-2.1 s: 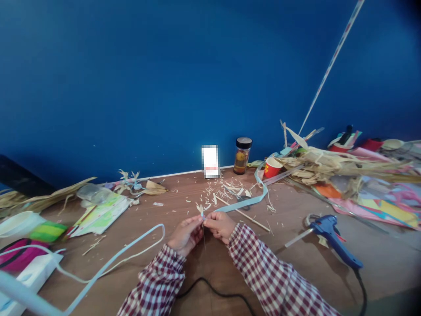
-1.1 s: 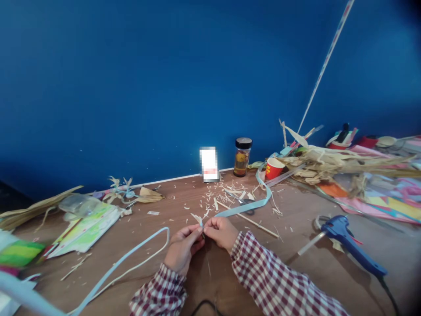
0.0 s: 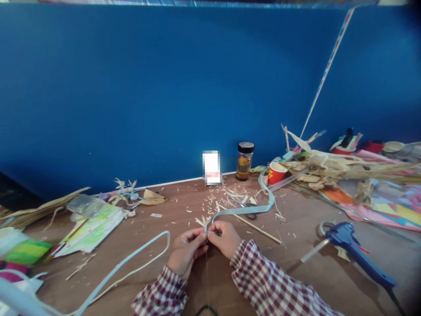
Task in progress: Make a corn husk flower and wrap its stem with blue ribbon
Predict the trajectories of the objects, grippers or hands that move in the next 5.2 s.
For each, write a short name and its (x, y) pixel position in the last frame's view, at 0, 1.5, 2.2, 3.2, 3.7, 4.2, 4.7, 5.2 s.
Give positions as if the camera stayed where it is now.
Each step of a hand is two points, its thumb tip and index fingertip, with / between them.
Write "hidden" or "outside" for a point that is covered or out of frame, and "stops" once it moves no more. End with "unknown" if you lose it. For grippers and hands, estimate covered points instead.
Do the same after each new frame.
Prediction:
corn husk flower on wire stem: (205, 226) (201, 225) (199, 228) (199, 232) (198, 230) (196, 229) (199, 229) (200, 230)
left hand: (208, 233)/(206, 230) (205, 233)/(202, 231) (201, 230)/(200, 229) (206, 236)/(201, 238) (204, 234)/(201, 234) (202, 232)/(199, 234) (205, 232)/(202, 233) (206, 232)/(203, 234)
right hand: (208, 233)/(208, 237) (204, 234)/(202, 238) (204, 232)/(203, 237) (207, 234)/(206, 239) (208, 231)/(207, 236) (224, 214)/(220, 205) (205, 240)/(206, 241) (208, 238)/(210, 239)

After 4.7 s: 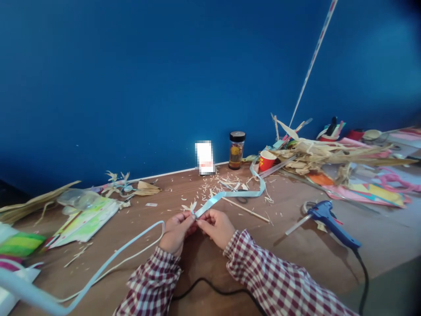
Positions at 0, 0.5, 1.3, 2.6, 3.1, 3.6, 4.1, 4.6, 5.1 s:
corn husk flower on wire stem: (193, 213) (194, 214) (197, 214) (197, 220) (202, 223) stops
light blue ribbon: (246, 194) (245, 194) (246, 194) (245, 196) (244, 200) (244, 202) stops
left hand: (198, 215)/(196, 217) (199, 215)/(197, 217) (201, 217)/(202, 217) (201, 223)/(199, 226) (205, 227)/(204, 233) (205, 228)/(205, 231) (207, 230)/(208, 232) (206, 231)/(207, 232) (206, 234)/(209, 234)
right hand: (199, 222)/(200, 224) (201, 220)/(203, 221) (201, 221)/(200, 222) (241, 212)/(237, 208) (214, 225)/(209, 225) (222, 223)/(219, 223) (212, 229)/(208, 227) (211, 233)/(211, 234) (213, 234)/(211, 233)

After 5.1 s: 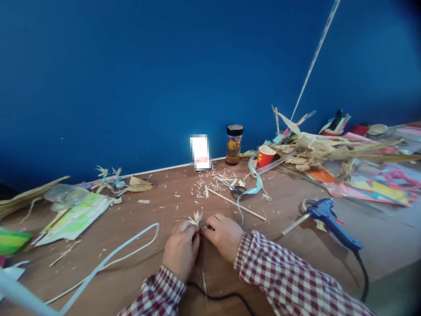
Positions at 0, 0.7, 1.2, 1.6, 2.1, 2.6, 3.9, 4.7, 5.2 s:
left hand: (198, 232)/(202, 232) (196, 234)/(202, 226) (196, 235)/(202, 226) (198, 234)/(202, 225) (191, 240)/(199, 231) (194, 242)/(200, 234) (193, 245)/(202, 233) (197, 249)/(202, 233) (197, 248)/(202, 234)
right hand: (206, 233)/(204, 232) (208, 231)/(209, 232) (208, 234)/(210, 236) (208, 235)/(201, 232) (209, 234)/(203, 232) (210, 233)/(202, 232) (210, 231)/(204, 233) (285, 230)/(277, 225) (338, 221)/(337, 206)

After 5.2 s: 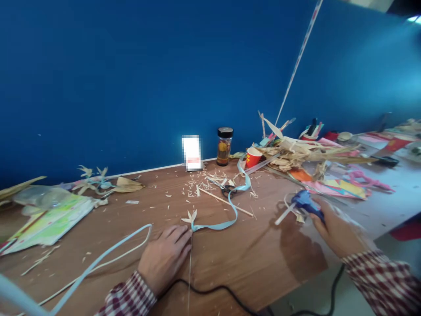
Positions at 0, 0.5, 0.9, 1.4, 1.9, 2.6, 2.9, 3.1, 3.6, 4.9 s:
blue hot glue gun: (307, 204) (325, 185) (232, 217) (215, 220) (214, 222) (216, 219) (213, 222) stops
right hand: (312, 213)/(311, 201) (321, 203)/(316, 195) (241, 226)/(243, 240) (222, 228)/(223, 237) (221, 230)/(219, 230) (222, 228)/(221, 229) (220, 231)/(219, 232) (220, 231)/(219, 231) (218, 231)/(218, 224) (220, 229)/(222, 238)

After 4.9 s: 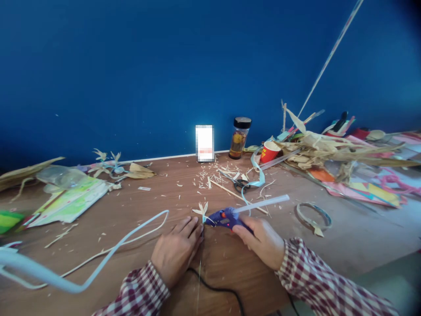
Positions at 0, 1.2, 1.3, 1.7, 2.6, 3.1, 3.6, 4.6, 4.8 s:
right hand: (236, 225)/(237, 234) (236, 222)/(235, 226) (236, 222)/(235, 225) (236, 221)/(234, 224) stops

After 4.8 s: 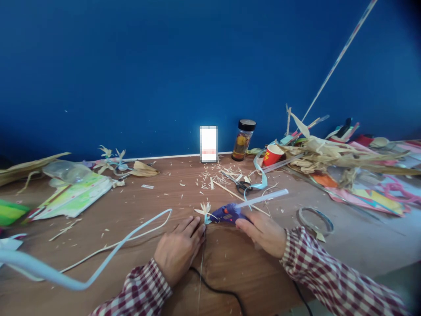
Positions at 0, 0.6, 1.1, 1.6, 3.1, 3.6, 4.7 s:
blue hot glue gun: (231, 214) (230, 216) (232, 217) (229, 218) (232, 216) (240, 219) (334, 216)
right hand: (237, 218)/(236, 223) (237, 221)/(236, 223) (240, 222)/(238, 225) (237, 222)/(236, 223) (240, 223)/(236, 220) (250, 225)/(242, 222) (312, 229)/(304, 218)

